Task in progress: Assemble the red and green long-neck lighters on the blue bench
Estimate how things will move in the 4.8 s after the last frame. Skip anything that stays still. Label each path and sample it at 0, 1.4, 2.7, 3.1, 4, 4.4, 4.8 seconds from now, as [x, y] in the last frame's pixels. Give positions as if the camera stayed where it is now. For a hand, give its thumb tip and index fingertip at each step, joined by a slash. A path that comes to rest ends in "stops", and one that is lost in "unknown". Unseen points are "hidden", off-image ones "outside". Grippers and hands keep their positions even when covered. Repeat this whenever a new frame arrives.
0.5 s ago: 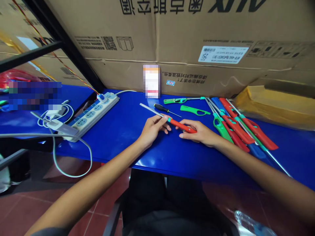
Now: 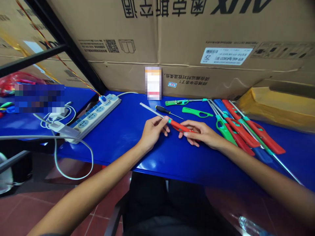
red long-neck lighter: [175, 124] [186, 120] [183, 131] [180, 133] [180, 130] [182, 127] [176, 125]
left hand: [171, 116]/[171, 123] [176, 129]/[175, 133] [170, 129]/[170, 129] [177, 135]/[180, 129] [171, 128]/[178, 125] [172, 132]/[181, 127] [175, 149]/[174, 151]
right hand: [183, 134]/[177, 128] [193, 124]/[190, 129] [190, 130]/[192, 138] [186, 132]/[188, 140] [193, 142]/[181, 134] [181, 137]/[178, 132] [182, 138]/[179, 133]

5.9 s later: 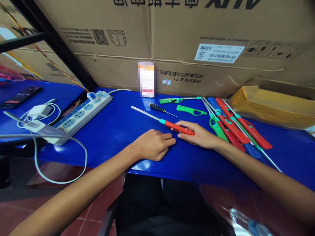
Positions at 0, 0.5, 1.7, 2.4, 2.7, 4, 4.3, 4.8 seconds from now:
red long-neck lighter: [169, 125] [169, 127] [172, 127] [166, 126] [166, 123] [170, 127] [168, 126] [164, 122]
left hand: [167, 145]/[169, 147] [167, 145]/[170, 147] [167, 129]/[170, 122] [158, 126]/[162, 122] [164, 126]/[162, 123] [170, 132]/[174, 126] [168, 130]/[169, 124] [159, 123]/[160, 120]
right hand: [176, 136]/[172, 131] [178, 138]/[173, 133] [182, 128]/[180, 130] [183, 129]/[179, 122] [183, 126]/[180, 124] [181, 128]/[175, 127] [180, 127]/[176, 124] [183, 125]/[179, 119]

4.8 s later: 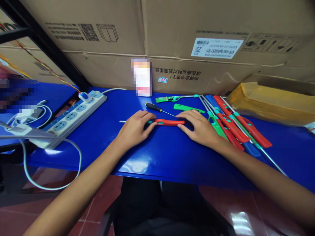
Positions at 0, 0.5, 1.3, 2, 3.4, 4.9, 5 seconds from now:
red long-neck lighter: [160, 122] [158, 122] [166, 124] [172, 121] [157, 119] [133, 119] [133, 119]
left hand: [155, 123]/[157, 120] [152, 124]/[154, 122] [148, 117]/[152, 118] [152, 128]/[156, 130] [154, 117]/[151, 114] [163, 101]/[163, 98] [161, 101]/[161, 98]
right hand: [180, 124]/[176, 119] [180, 126]/[176, 120] [178, 132]/[171, 123] [178, 134]/[174, 127] [183, 132]/[173, 123] [193, 117]/[186, 112] [192, 117]/[186, 112]

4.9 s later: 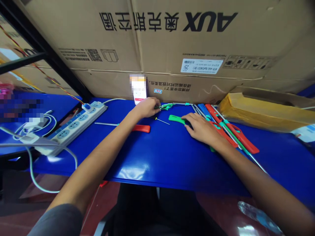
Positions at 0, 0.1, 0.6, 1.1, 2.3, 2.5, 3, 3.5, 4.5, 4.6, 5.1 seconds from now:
green lighter with open casing: [167, 106] [166, 107] [164, 107] [164, 110] [165, 115] stops
left hand: [159, 110]/[159, 107] [157, 110]/[157, 107] [155, 111]/[157, 109] [156, 112]/[158, 109] [159, 114]/[163, 114] stops
right hand: [186, 125]/[180, 120] [186, 125]/[180, 120] [180, 112]/[176, 109] [171, 112]/[171, 113] [172, 115]/[171, 118] [172, 119]/[171, 122] [173, 111]/[172, 113] [171, 114]/[171, 115] [169, 115]/[168, 117] stops

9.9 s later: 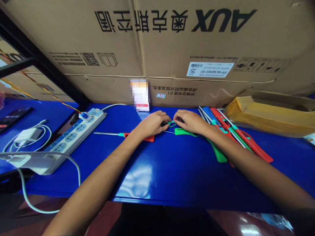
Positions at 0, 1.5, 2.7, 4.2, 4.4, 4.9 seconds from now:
left hand: [168, 124]/[171, 123] [156, 121]/[160, 121] stops
right hand: [176, 121]/[174, 122] [173, 123]/[171, 123] [173, 123]/[165, 119] stops

